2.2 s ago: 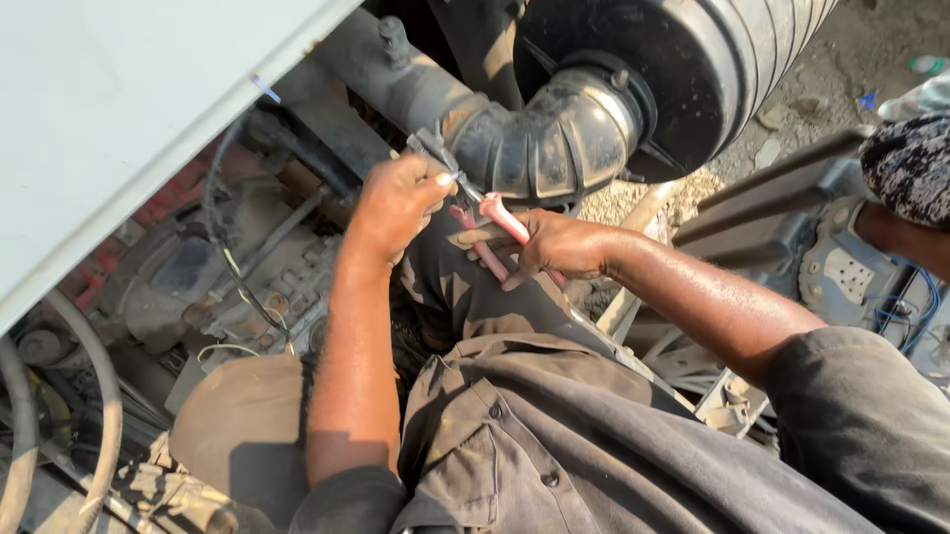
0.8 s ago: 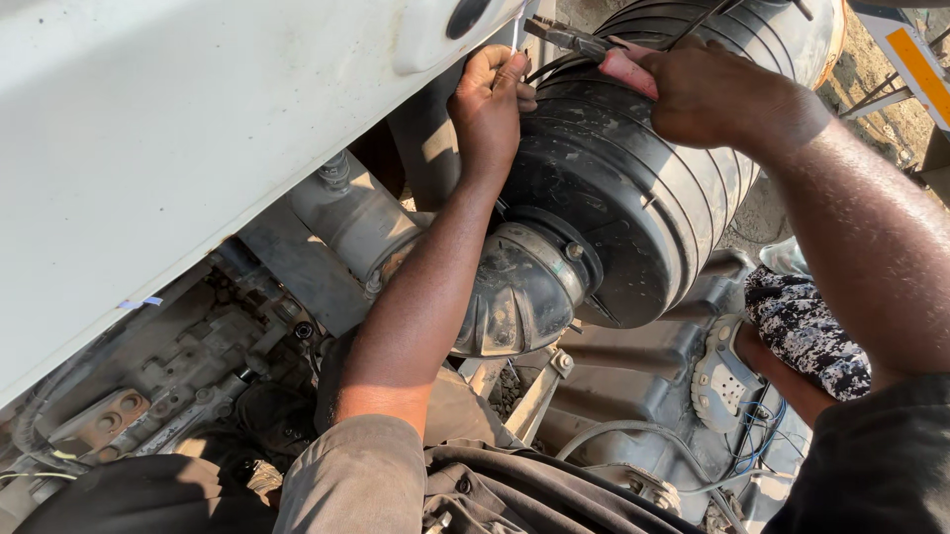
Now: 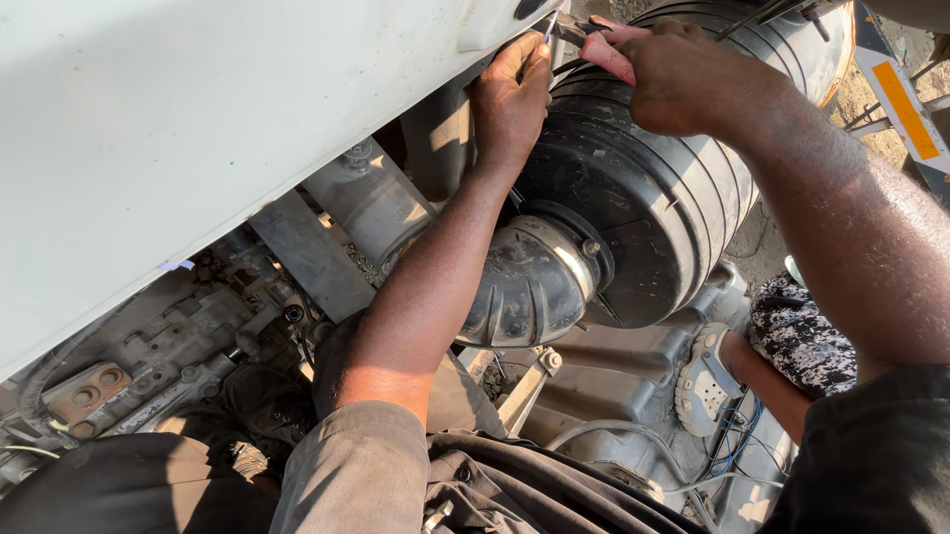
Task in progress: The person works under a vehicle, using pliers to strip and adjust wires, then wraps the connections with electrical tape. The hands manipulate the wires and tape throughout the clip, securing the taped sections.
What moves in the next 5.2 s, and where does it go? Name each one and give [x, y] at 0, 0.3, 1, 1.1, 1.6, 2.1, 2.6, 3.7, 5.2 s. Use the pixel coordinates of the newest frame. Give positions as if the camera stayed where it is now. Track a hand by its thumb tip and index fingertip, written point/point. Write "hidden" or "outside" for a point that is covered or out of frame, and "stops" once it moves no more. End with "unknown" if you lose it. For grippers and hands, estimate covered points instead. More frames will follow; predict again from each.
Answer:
pliers with pink handles: [601, 44] [598, 42] [589, 45] [588, 44] [538, 56] [785, 256] [579, 334] outside outside
black cable and pale wire bundle: [30, 398] [30, 398] [30, 398] [30, 398] [30, 398] [30, 398] [30, 398] hidden [124, 307]
small white zip tie: [549, 27] [549, 27] [547, 34] [545, 33] [535, 87] [523, 144] hidden hidden hidden
left hand: [546, 51]/[545, 35] [545, 49]/[541, 32] [545, 53]/[542, 29] [543, 48]/[539, 27] [523, 51]/[526, 61] [520, 117]/[516, 93] [429, 362]/[418, 332] outside outside
right hand: [654, 97]/[619, 58] [644, 96]/[606, 19] [638, 88]/[612, 60] [642, 94]/[610, 60] [593, 91]/[597, 74] [783, 318]/[771, 258] [597, 374]/[576, 336] unknown

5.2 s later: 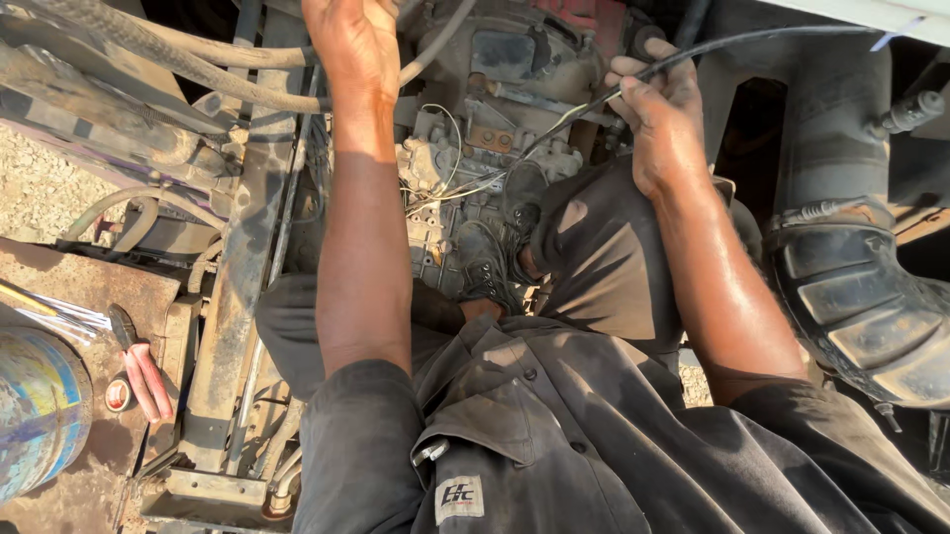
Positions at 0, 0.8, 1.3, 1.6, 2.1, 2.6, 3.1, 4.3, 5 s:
roll of black electrical tape: [117, 395] [117, 395] [117, 395] [117, 395] [117, 395] [117, 395] [117, 395] [117, 395] [64, 407]
black cable and pale wire bundle: [616, 92] [630, 91] [639, 90] [635, 96] [612, 65] [513, 19] [545, 128] [639, 143] [609, 215]

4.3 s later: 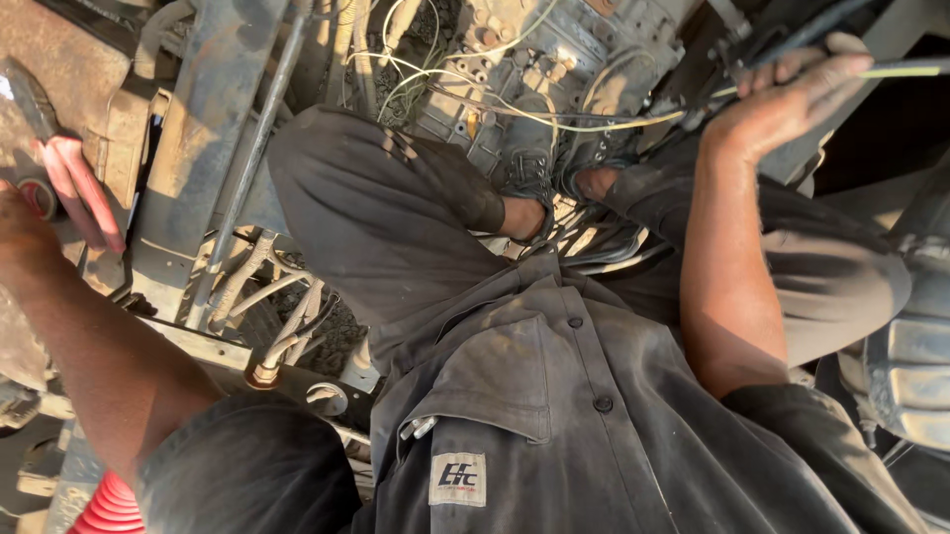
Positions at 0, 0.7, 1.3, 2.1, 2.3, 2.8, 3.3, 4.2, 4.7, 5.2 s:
roll of black electrical tape: [34, 199] outside hidden hidden hidden [512, 154] [734, 378] [763, 177] [773, 103] [776, 110]
black cable and pale wire bundle: [772, 83] [723, 163] [660, 111] [629, 90] [617, 69] [714, 158] [759, 141] [764, 131] [750, 133] [748, 125]
left hand: outside/[36, 171] outside [572, 181]/[576, 159] [436, 70]/[415, 62] [283, 36]/[267, 34] [515, 155]/[500, 95] [739, 403]/[833, 343] outside [733, 141]/[760, 103] [739, 135]/[754, 112]
right hand: [871, 60]/[835, 35] [721, 165]/[705, 150] [597, 166]/[609, 165] [782, 63]/[736, 49] [794, 46]/[750, 32] [816, 122]/[789, 119] [806, 132]/[786, 101] [792, 132]/[770, 105] [781, 128]/[777, 97] [780, 127]/[760, 122]

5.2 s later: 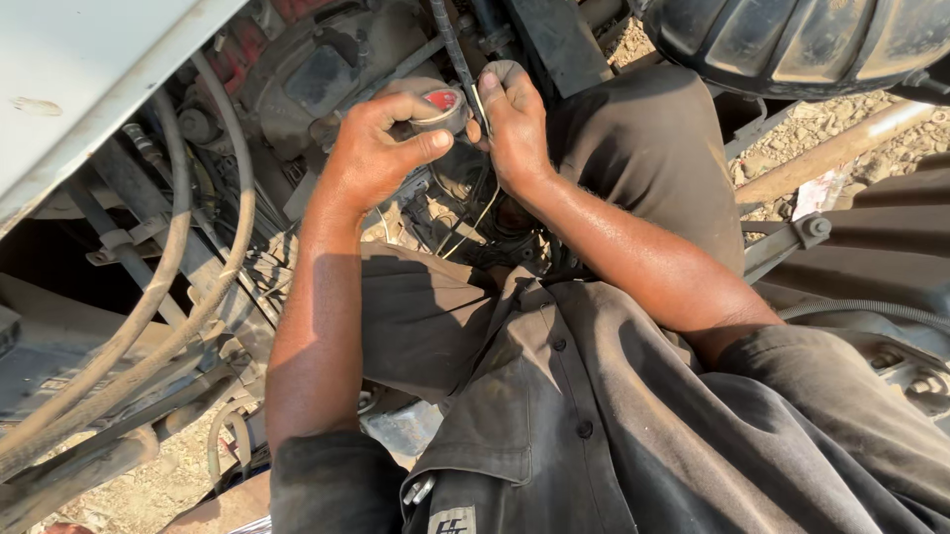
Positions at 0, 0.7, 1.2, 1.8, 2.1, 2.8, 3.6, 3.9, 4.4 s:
roll of black electrical tape: [439, 108] [413, 74] [420, 145] [413, 88] [414, 110] [415, 154] hidden hidden [453, 115]
black cable and pale wire bundle: [475, 101] [426, 81] [451, 103] [423, 101] [415, 106] [422, 115] [437, 134] [437, 131] [436, 143]
left hand: [448, 142]/[442, 119] [462, 54]/[427, 39] [453, 168]/[421, 160] [438, 86]/[414, 62] [426, 75]/[390, 87] [418, 102]/[395, 101] [442, 103]/[419, 87] [438, 86]/[403, 78] [427, 75]/[414, 76]
right hand: [486, 74]/[477, 88] [446, 122]/[434, 124] [454, 113]/[444, 106] [433, 137]/[423, 132] [396, 110]/[411, 78] [435, 119]/[422, 93] [437, 128]/[424, 122] [411, 142]/[432, 104] [437, 111]/[427, 112]

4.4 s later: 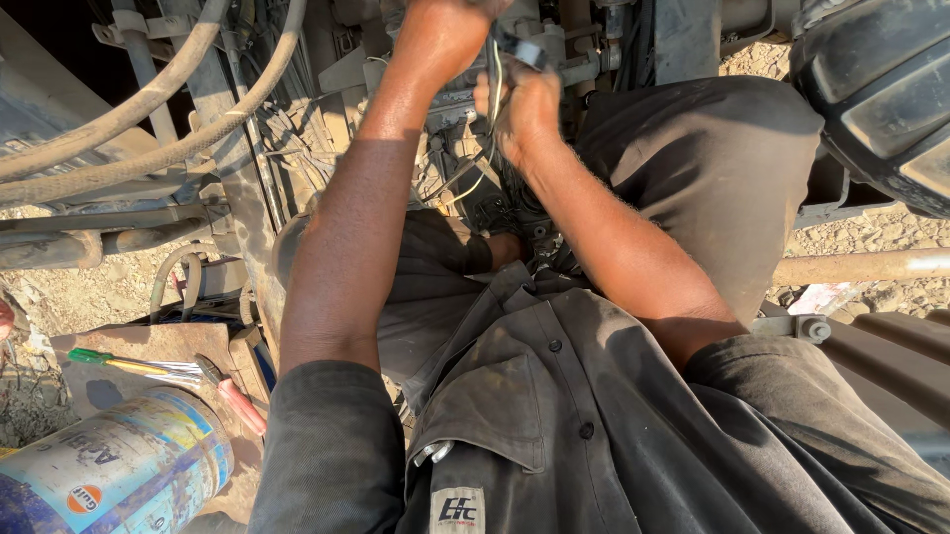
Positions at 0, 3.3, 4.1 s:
roll of black electrical tape: [525, 55] hidden [466, 29]
black cable and pale wire bundle: [494, 77] [731, 80] outside
right hand: [511, 43]/[499, 39] [909, 251]/[856, 258] [497, 30]/outside

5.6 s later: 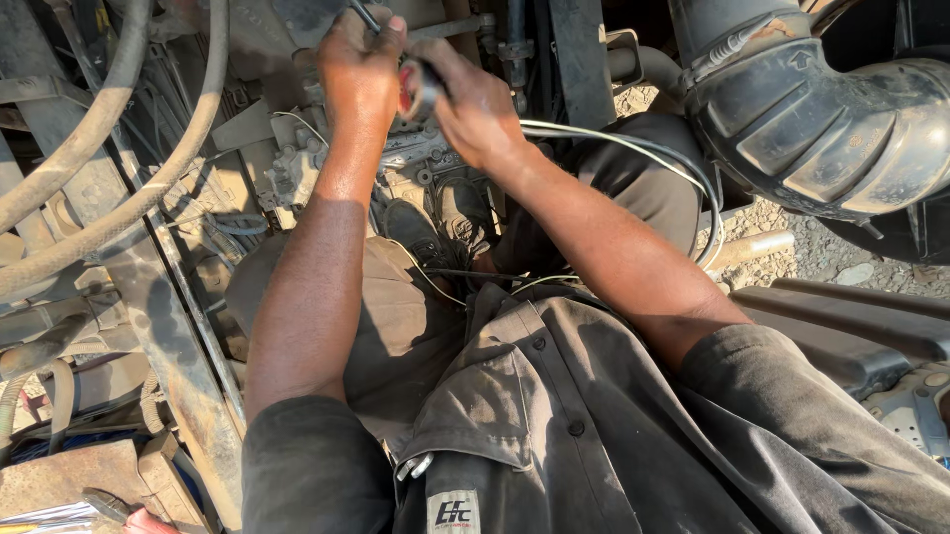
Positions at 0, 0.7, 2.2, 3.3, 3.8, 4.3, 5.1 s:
roll of black electrical tape: [417, 90] [450, 56] [452, 71] [453, 104] [480, 95] [543, 73] [502, 114]
black cable and pale wire bundle: [389, 36] [420, 75] [427, 70] [434, 61] [503, 79] [533, 79] [508, 102]
left hand: [394, 16]/[388, 17] [392, 24]/[387, 11] [393, 28]/[401, 12] [443, 28]/[437, 46] [472, 26]/[479, 46] [475, 9]/[488, 6] [479, 62]/[478, 57]
right hand: [448, 64]/[444, 41] [433, 67]/[429, 68] [459, 65]/[446, 67] [466, 110]/[450, 75] [509, 59]/[501, 28] [539, 67]/[533, 68] [526, 99]/[513, 91]

